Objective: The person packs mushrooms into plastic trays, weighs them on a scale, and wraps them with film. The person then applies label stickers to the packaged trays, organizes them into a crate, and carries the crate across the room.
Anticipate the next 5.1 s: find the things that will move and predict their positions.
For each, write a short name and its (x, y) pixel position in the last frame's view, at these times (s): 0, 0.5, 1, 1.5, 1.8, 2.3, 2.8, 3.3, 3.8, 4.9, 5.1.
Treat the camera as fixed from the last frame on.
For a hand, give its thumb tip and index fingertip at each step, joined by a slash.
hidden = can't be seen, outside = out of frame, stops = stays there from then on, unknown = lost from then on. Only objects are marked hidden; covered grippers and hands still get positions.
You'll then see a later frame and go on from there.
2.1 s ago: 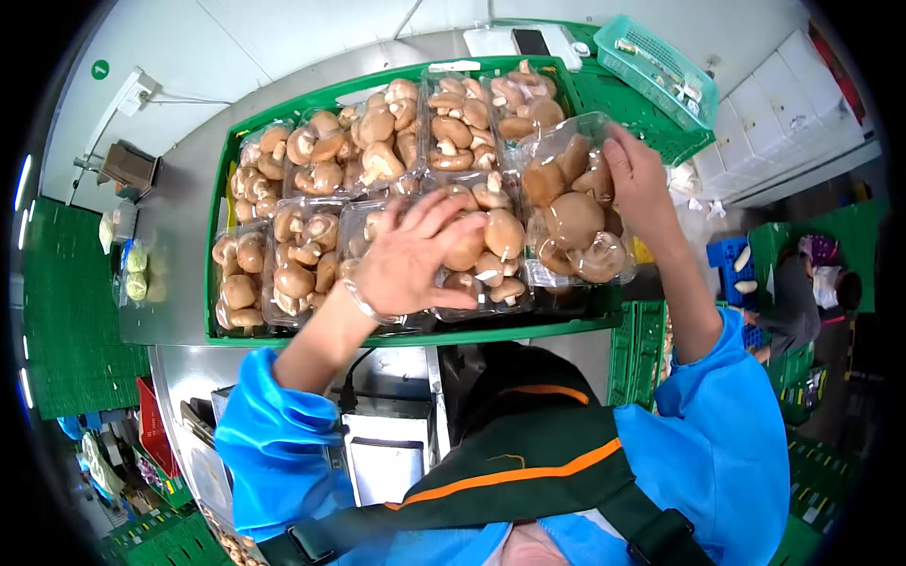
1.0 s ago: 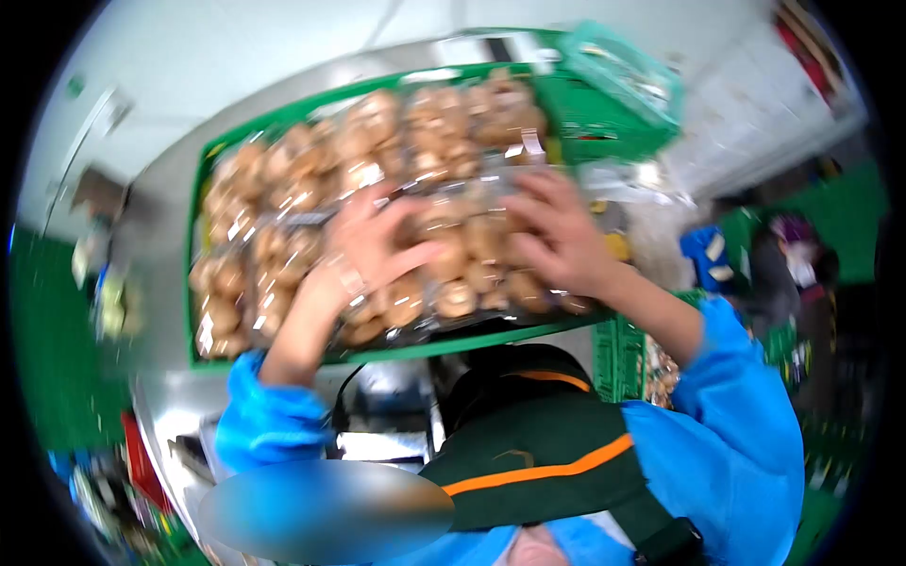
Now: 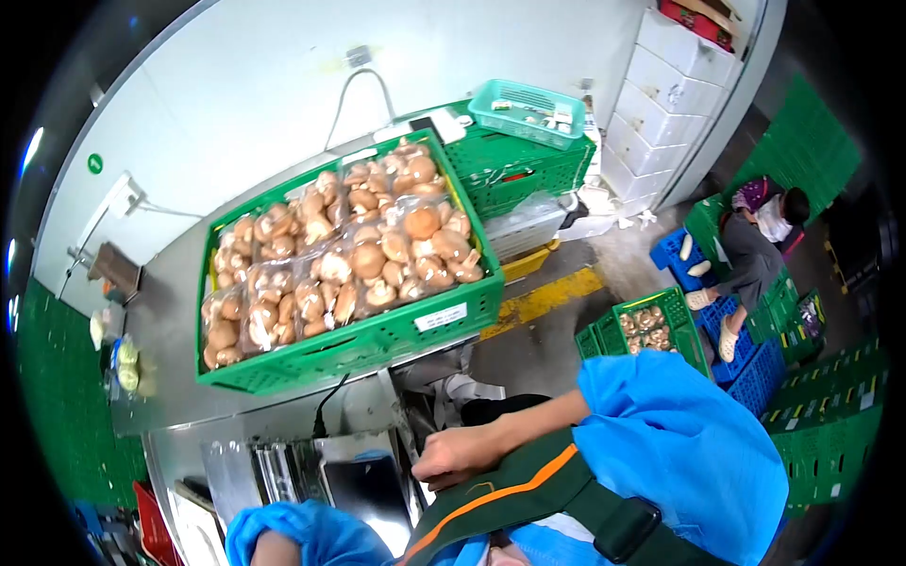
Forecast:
strip of label stickers: hidden hidden hidden outside outside (459, 444) (439, 363) (441, 359) (367, 386) (363, 462) (366, 436)
green and white label sticker: hidden hidden hidden hidden hidden hidden hidden (409, 259) (383, 260) stops
left hand: (434, 500)/(430, 450) outside/(553, 558) (539, 565)/(543, 560) outside outside (480, 462)/(477, 449) (436, 385)/(415, 363) (442, 375)/(445, 374) (356, 404)/(323, 382) (362, 480)/(329, 460) (359, 453)/(333, 436)
right hand: (431, 490)/(433, 477) (492, 419)/(499, 420) (549, 458)/(551, 444) (541, 544)/(520, 548) outside (474, 249)/(465, 246) (472, 254)/(447, 211) (406, 215)/(401, 215) (379, 238)/(368, 201) (318, 287)/(314, 274) (334, 274)/(320, 228)

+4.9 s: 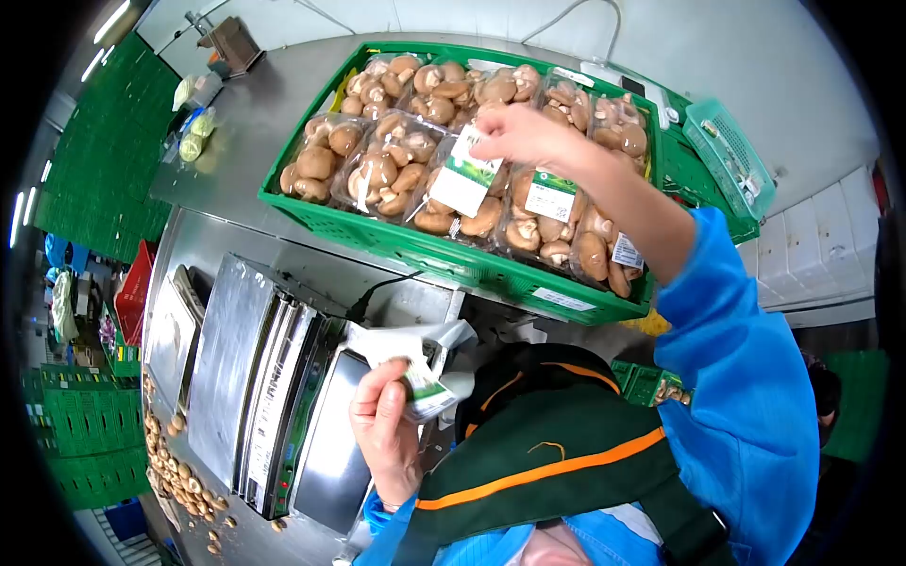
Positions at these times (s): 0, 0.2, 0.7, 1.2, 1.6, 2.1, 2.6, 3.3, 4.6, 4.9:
strip of label stickers: (422, 371) (447, 348) (511, 316) (387, 355) (425, 335) (395, 347) (451, 342) (449, 287) (601, 221) (623, 233)
green and white label sticker: (469, 170) (481, 190) stops
green and white label sticker: hidden hidden hidden (404, 111) (401, 165) stops
left hand: (410, 391)/(384, 346) (429, 363)/(410, 326) (455, 272)/(457, 286) (390, 356)/(333, 305) (405, 335)/(402, 324) (416, 373)/(357, 341) (423, 356)/(417, 338) (467, 322)/(415, 265) (573, 232)/(568, 205) (582, 273)/(573, 271)
right hand: (482, 157)/(480, 142) (507, 157)/(519, 104) (502, 308)/(500, 292) (421, 81)/(426, 76) (426, 203)/(412, 162) (330, 136)/(335, 119) (426, 287)/(394, 259) (516, 83)/(515, 53) (619, 222)/(596, 160) (671, 116)/(664, 104)

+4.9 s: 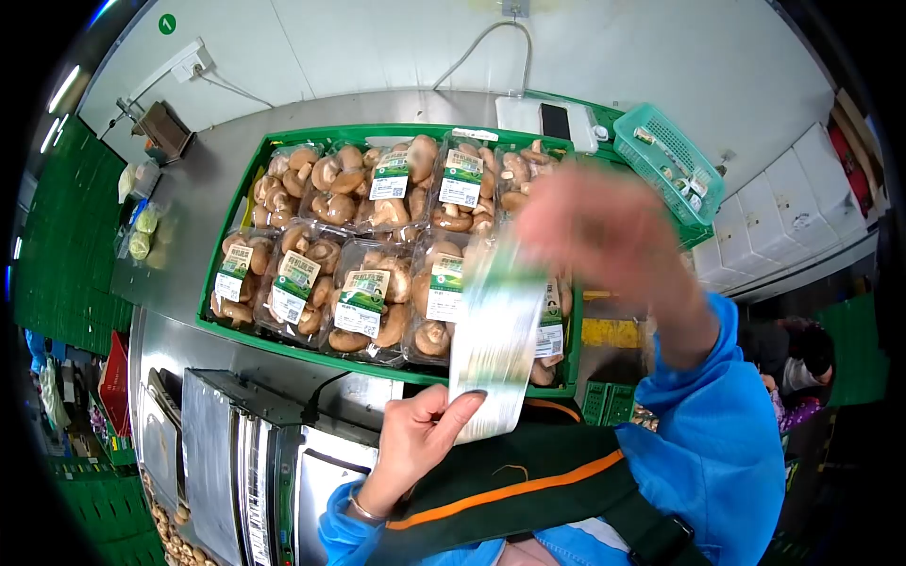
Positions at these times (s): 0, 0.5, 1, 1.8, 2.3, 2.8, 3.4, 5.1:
strip of label stickers: (488, 382) (380, 393) (440, 453) (333, 456) (344, 442) (364, 502) (432, 511) hidden
green and white label sticker: (503, 290) (534, 179) hidden hidden (431, 252) hidden hidden hidden
green and white label sticker: hidden hidden hidden (350, 179) (247, 240) hidden hidden hidden
left hand: (467, 404)/(461, 399) (369, 433)/(343, 387) (413, 432)/(416, 433) (355, 467)/(295, 425) (342, 442)/(345, 433) (389, 510)/(328, 484) (418, 515)/(423, 505) unknown
right hand: (535, 235)/(525, 218) (542, 205)/(536, 159) (352, 257)/(336, 243) (359, 179)/(361, 155) (341, 448)/(316, 422) (296, 202)/(295, 159) (542, 422)/(513, 405) unknown

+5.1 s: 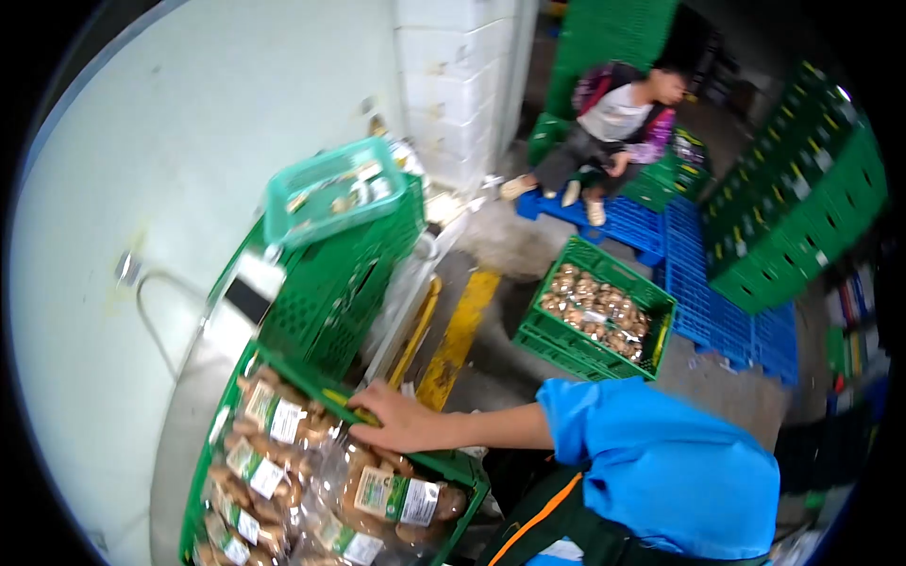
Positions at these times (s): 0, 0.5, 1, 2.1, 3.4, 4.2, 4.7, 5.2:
green plastic crate of mushroom trays: hidden hidden hidden (741, 375) (819, 358) (827, 294) (812, 248) (803, 246)
clear wrapped tray of mushrooms: hidden hidden hidden (766, 467) (831, 400) (854, 315) (820, 231) (803, 220)
clear wrapped tray of mushrooms: hidden hidden hidden (763, 437) (830, 380) (849, 304) (824, 235) (810, 227)
green and white label sticker: hidden hidden hidden (753, 447) (823, 394) (846, 316) (818, 242) (802, 230)
green and white label sticker: hidden hidden hidden (737, 423) (819, 375) (840, 311) (825, 250) (812, 241)
green and white label sticker: hidden hidden hidden (717, 388) (814, 352) (829, 304) (826, 259) (816, 251)
green and white label sticker: hidden hidden hidden (705, 334) (810, 322) (815, 294) (827, 270) (819, 265)
green and white label sticker: hidden hidden hidden (787, 362) (843, 354) (841, 274) (813, 231) (800, 229)
green and white label sticker: hidden hidden hidden (801, 379) (847, 364) (848, 274) (812, 221) (798, 218)
green and white label sticker: hidden hidden hidden (814, 399) (852, 372) (854, 275) (813, 210) (797, 206)
green and white label sticker: hidden hidden hidden (776, 332) (839, 340) (833, 268) (814, 239) (803, 239)
green and white label sticker: hidden hidden hidden (750, 305) (830, 325) (821, 266) (816, 250) (809, 253)

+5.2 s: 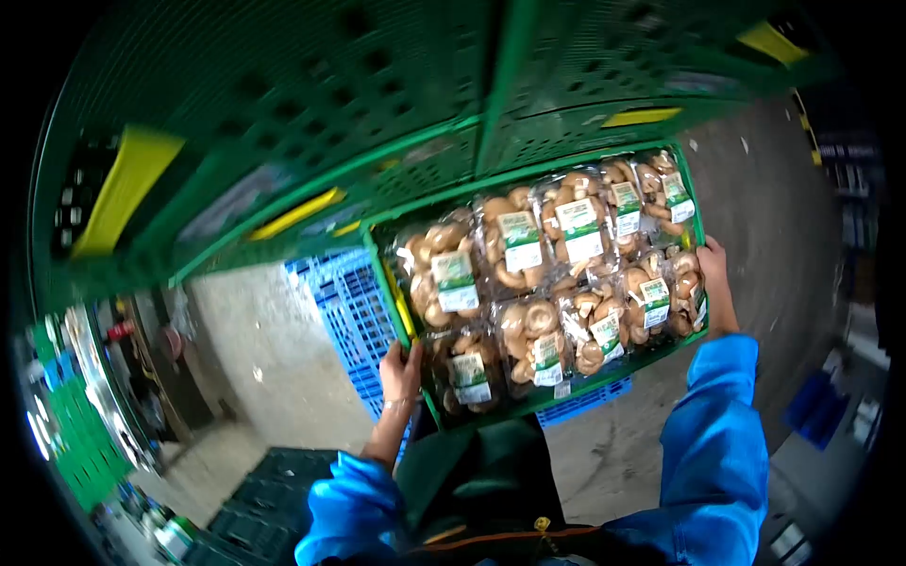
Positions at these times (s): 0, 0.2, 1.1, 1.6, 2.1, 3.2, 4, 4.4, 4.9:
clear wrapped tray of mushrooms: (687, 293) (692, 287) (689, 280) (687, 285) (677, 273) (672, 266) (672, 264) (680, 285) (680, 285)
clear wrapped tray of mushrooms: (648, 300) (640, 320) (629, 301) (635, 303) (642, 285) (626, 271) (638, 296) stops
green and white label sticker: (654, 301) (674, 300) (670, 297) (662, 295) (640, 294) (630, 278) (644, 294) (644, 294) hidden
green and white label sticker: (546, 359) (550, 369) (546, 352) (551, 332) (551, 332) (551, 332) (551, 332) (551, 332) hidden
green and white label sticker: (626, 208) (630, 231) (624, 214) (625, 203) (625, 203) (625, 203) (625, 203) (625, 203) hidden
green and white label sticker: (454, 280) (469, 289) (467, 272) (459, 262) (459, 262) (459, 262) (459, 262) (459, 262) hidden
left hand: (422, 343)/(412, 346) (459, 373)/(437, 356) (447, 375)/(427, 351) (553, 364)/(545, 327) (630, 314)/(648, 267) (621, 338)/(646, 319) (565, 361)/(582, 336) (499, 379)/(494, 344) (448, 442)/(442, 417)
right hand: (700, 246)/(700, 238) (713, 304)/(718, 293) (702, 287)/(712, 282) (711, 289)/(715, 281) (671, 286)/(694, 267) (659, 265)/(669, 242) (661, 269)/(676, 247) (601, 316)/(620, 284) (495, 452)/(487, 430)

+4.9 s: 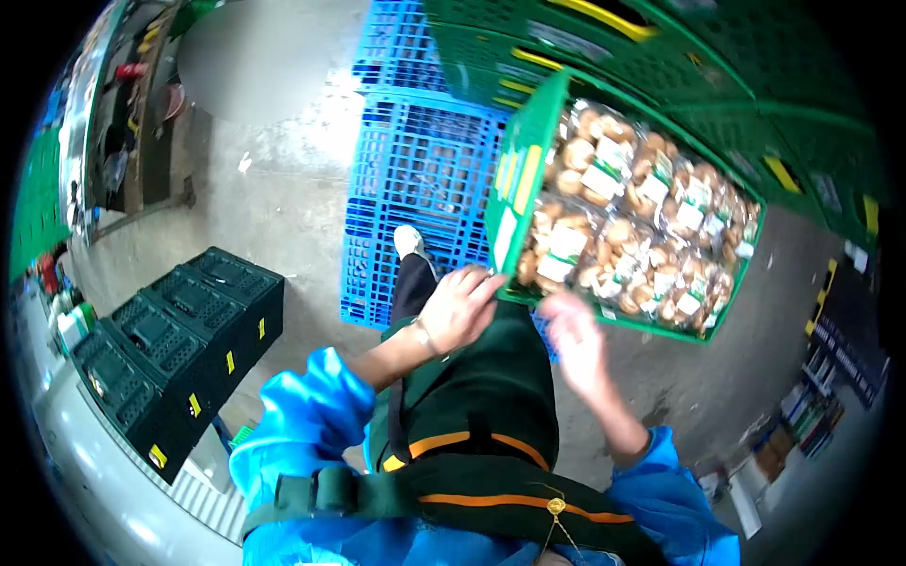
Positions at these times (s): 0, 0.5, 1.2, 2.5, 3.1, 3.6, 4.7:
handful of loose mushrooms: hidden hidden (107, 75) (107, 75) (120, 68) (107, 54) (59, 216)
left hand: (485, 309)/(499, 278) (353, 371)/(359, 359) (222, 144)/(225, 162) (118, 79)/(108, 97) (138, 58)/(120, 83) (122, 46)/(115, 69) (71, 226)/(75, 224)
right hand: (549, 336)/(551, 309) (144, 546)/(142, 534) (201, 119)/(208, 108) (139, 8)/(142, 8) (139, 58)/(126, 70) (113, 54)/(116, 54) (68, 209)/(67, 216)

